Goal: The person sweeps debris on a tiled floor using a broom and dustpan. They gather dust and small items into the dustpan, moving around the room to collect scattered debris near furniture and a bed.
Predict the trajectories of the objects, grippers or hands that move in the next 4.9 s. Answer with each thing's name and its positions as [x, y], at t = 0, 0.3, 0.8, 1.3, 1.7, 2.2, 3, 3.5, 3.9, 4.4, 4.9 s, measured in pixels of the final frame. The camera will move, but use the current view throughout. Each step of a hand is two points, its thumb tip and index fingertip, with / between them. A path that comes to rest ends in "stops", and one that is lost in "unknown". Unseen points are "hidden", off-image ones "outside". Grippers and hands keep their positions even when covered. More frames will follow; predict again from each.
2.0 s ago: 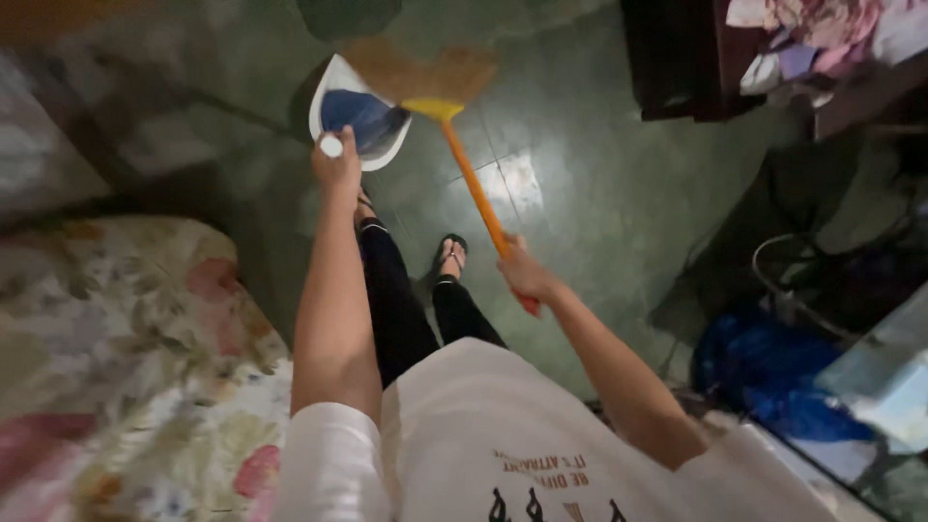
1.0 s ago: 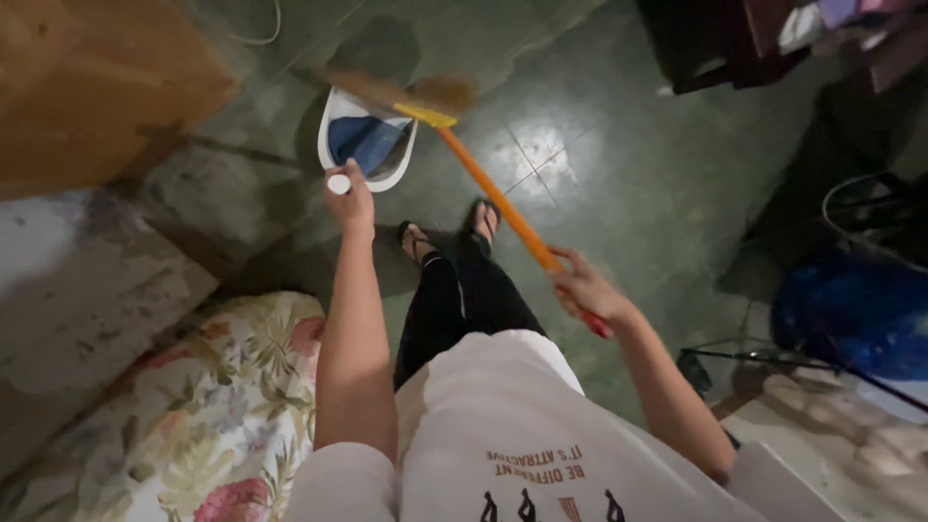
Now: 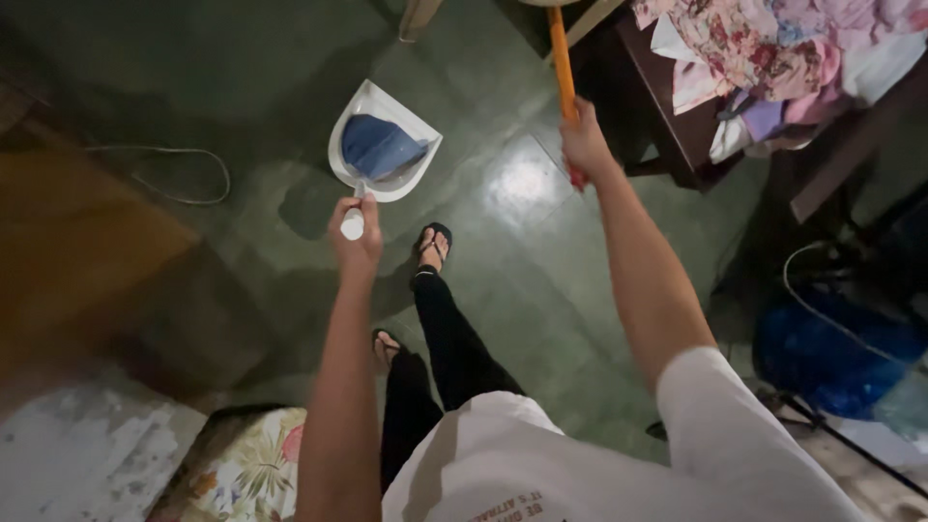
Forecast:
orange-handled broom: [558, 43] [505, 115] [533, 135] [451, 206] [395, 169] [346, 15] [268, 113] [203, 175] outside outside outside
white and blue long-handled dustpan: [383, 145] [385, 133] [388, 145] [372, 151] [307, 131] [202, 114] [144, 93] [195, 107] [144, 7] outside outside
left hand: [368, 199]/[365, 211] [375, 179]/[370, 189] [377, 178]/[370, 186] [358, 168]/[356, 179] [310, 164]/[306, 172] [171, 166]/[176, 176] [127, 145]/[124, 152] [166, 136]/[162, 145] [71, 40]/[82, 56] outside outside
right hand: [561, 123]/[574, 100] [510, 242]/[529, 219] [547, 235]/[555, 212] [538, 357]/[532, 319] [430, 282]/[441, 260] [413, 139]/[424, 110] [368, 318]/[387, 284] [289, 310]/[305, 281] [314, 235]/[340, 192] outside outside

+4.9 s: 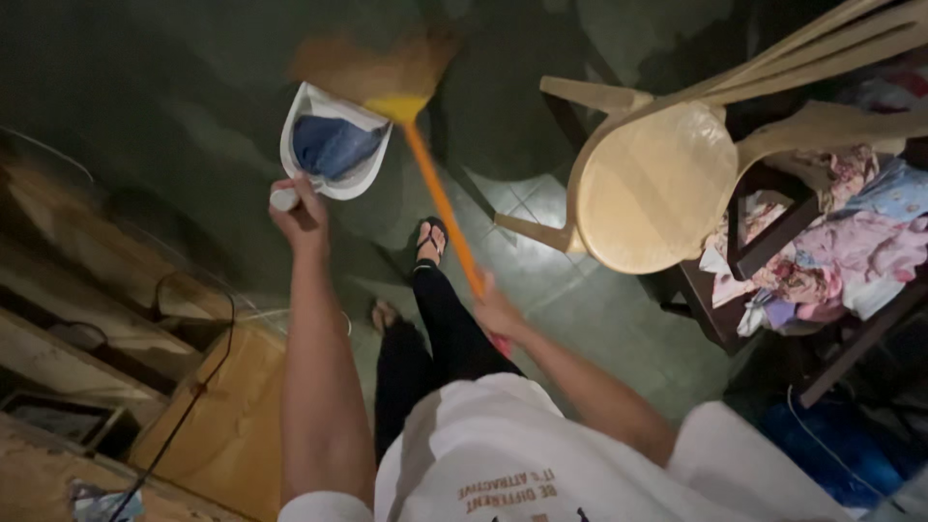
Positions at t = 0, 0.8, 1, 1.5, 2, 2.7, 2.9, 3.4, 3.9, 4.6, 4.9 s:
orange-handled broom: [428, 171] [442, 178] [505, 101] outside [264, 81] [306, 46] outside outside outside outside outside
white and blue long-handled dustpan: [335, 144] [324, 139] [312, 100] [209, 35] [195, 25] [196, 38] [187, 28] outside outside [88, 6] [179, 151]
left hand: [301, 179]/[303, 189] [286, 169]/[288, 177] [261, 137]/[262, 148] [163, 66]/[167, 79] [164, 47]/[176, 62] [153, 74]/[164, 83] [125, 76]/[138, 88] outside/[65, 23] outside/[40, 1] [105, 124]/[127, 132] [210, 237]/[226, 237]
right hand: [474, 294]/[480, 269] [530, 323]/[536, 285] [547, 258]/[555, 236] [397, 58]/[417, 44] [361, 251]/[372, 222] [418, 223]/[432, 191] [485, 132]/[497, 114] outside outside outside outside

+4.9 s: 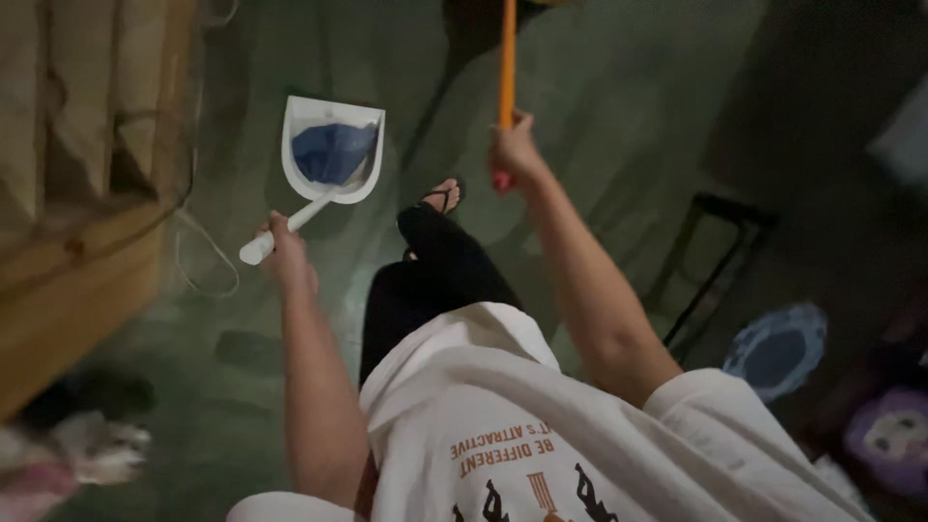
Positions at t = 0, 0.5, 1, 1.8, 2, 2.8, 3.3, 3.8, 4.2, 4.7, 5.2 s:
orange-handled broom: [508, 51] [504, 78] [501, 61] [462, 174] [469, 229] outside [591, 64] [779, 123] [658, 76] [707, 211] [653, 317]
white and blue long-handled dustpan: [332, 151] [363, 118] [376, 145] [362, 155] [340, 207] [448, 26] outside outside outside [702, 8] [787, 153]
left hand: [272, 213]/[279, 221] [307, 167]/[309, 168] [326, 191]/[327, 192] [310, 203]/[314, 202] [304, 272]/[310, 272] [401, 52]/[400, 63] [392, 20]/[388, 34] outside outside outside [785, 106]/[764, 98]
right hand: [497, 124]/[512, 113] [573, 192]/[576, 166] [532, 151]/[540, 134] [550, 260]/[539, 229] [609, 332]/[601, 294] [621, 63]/[630, 64] [664, 204]/[659, 183] [739, 208]/[745, 206] [590, 167]/[595, 172] [623, 290]/[621, 295] [624, 298]/[618, 302]

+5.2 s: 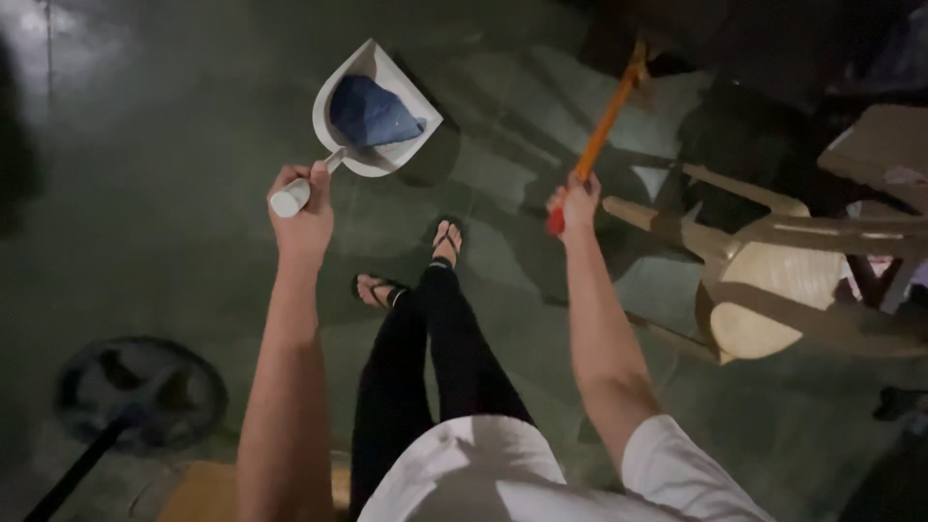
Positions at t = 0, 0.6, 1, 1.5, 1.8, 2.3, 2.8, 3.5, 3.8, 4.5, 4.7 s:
orange-handled broom: [606, 123] [536, 82] [601, 87] [522, 69] [557, 138] [540, 128] [495, 226] [415, 270] [541, 262] [488, 235] [475, 264]
white and blue long-handled dustpan: [373, 112] [402, 63] [394, 59] [399, 63] [394, 82] [366, 151] [363, 159] [345, 188] [362, 187] [407, 187] [410, 188]
left hand: [321, 165]/[318, 182] [359, 118]/[355, 141] [350, 111]/[345, 135] [349, 108]/[346, 130] [346, 114]/[341, 131] [328, 175]/[325, 189] [315, 183]/[314, 196] [313, 206]/[309, 217] [317, 220]/[310, 233] [376, 204]/[369, 212] [376, 199]/[368, 208]
right hand: [576, 173]/[581, 171] [515, 189]/[535, 172] [573, 111]/[584, 105] [527, 188]/[534, 170] [595, 285]/[603, 259] [538, 243]/[551, 222] [582, 398]/[585, 356] [469, 405]/[474, 364] [605, 444]/[611, 397] [475, 351]/[500, 331] [499, 399]/[511, 364]

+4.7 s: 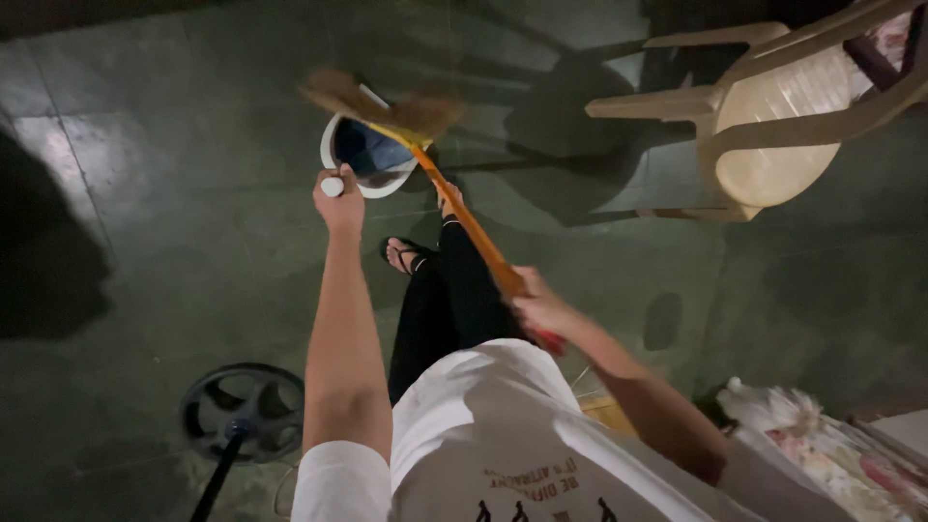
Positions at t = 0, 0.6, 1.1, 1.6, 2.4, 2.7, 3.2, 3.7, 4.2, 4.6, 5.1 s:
orange-handled broom: [447, 188] [610, 97] [604, 75] [621, 57] outside outside [749, 8] outside [770, 19] outside outside
white and blue long-handled dustpan: [371, 145] [465, 68] [511, 11] [512, 12] outside outside outside outside outside outside outside
beige plastic chair: [780, 128] [780, 128] [780, 128] [780, 128] [780, 128] [780, 128] [780, 128] [793, 107] [778, 153] [789, 201] [821, 183]
left hand: [345, 166]/[343, 176] [420, 113]/[414, 129] [502, 40]/[496, 51] [487, 45]/[482, 56] [564, 8]/[557, 22] [554, 10]/[550, 25] [544, 2]/[538, 14] outside outside outside outside/[651, 4]
right hand: [507, 299]/[513, 268] [641, 224]/[650, 194] [610, 174]/[617, 159] [627, 175]/[627, 199] [731, 64]/[728, 67] [663, 54]/[651, 64] [711, 64]/[714, 63] [762, 57]/[756, 49] [790, 128]/[784, 116] [783, 60]/[780, 57] outside

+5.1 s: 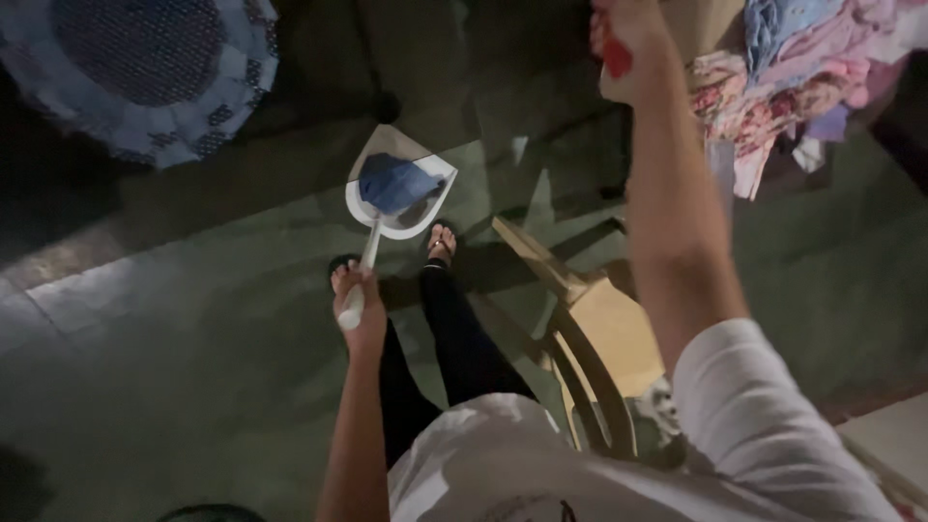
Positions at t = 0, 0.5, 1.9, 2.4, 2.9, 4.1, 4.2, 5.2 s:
orange-handled broom: [615, 51] [493, 100] [541, 213] [447, 300] [457, 291] [436, 365] [474, 338] [419, 373]
white and blue long-handled dustpan: [397, 183] [388, 170] [354, 249] [334, 269] [331, 278] [321, 299] [318, 304] [318, 306]
left hand: [371, 271]/[370, 277] [370, 267]/[371, 274] [337, 288]/[337, 292] [330, 290]/[330, 300] [328, 304]/[329, 312] [294, 344]/[293, 350] stops
right hand: outside [522, 224]/[529, 198] [558, 316]/[567, 300] [493, 412]/[496, 385] [479, 385]/[482, 374] [556, 509]/[550, 462] [570, 483]/[568, 441] [539, 511]/[531, 466]

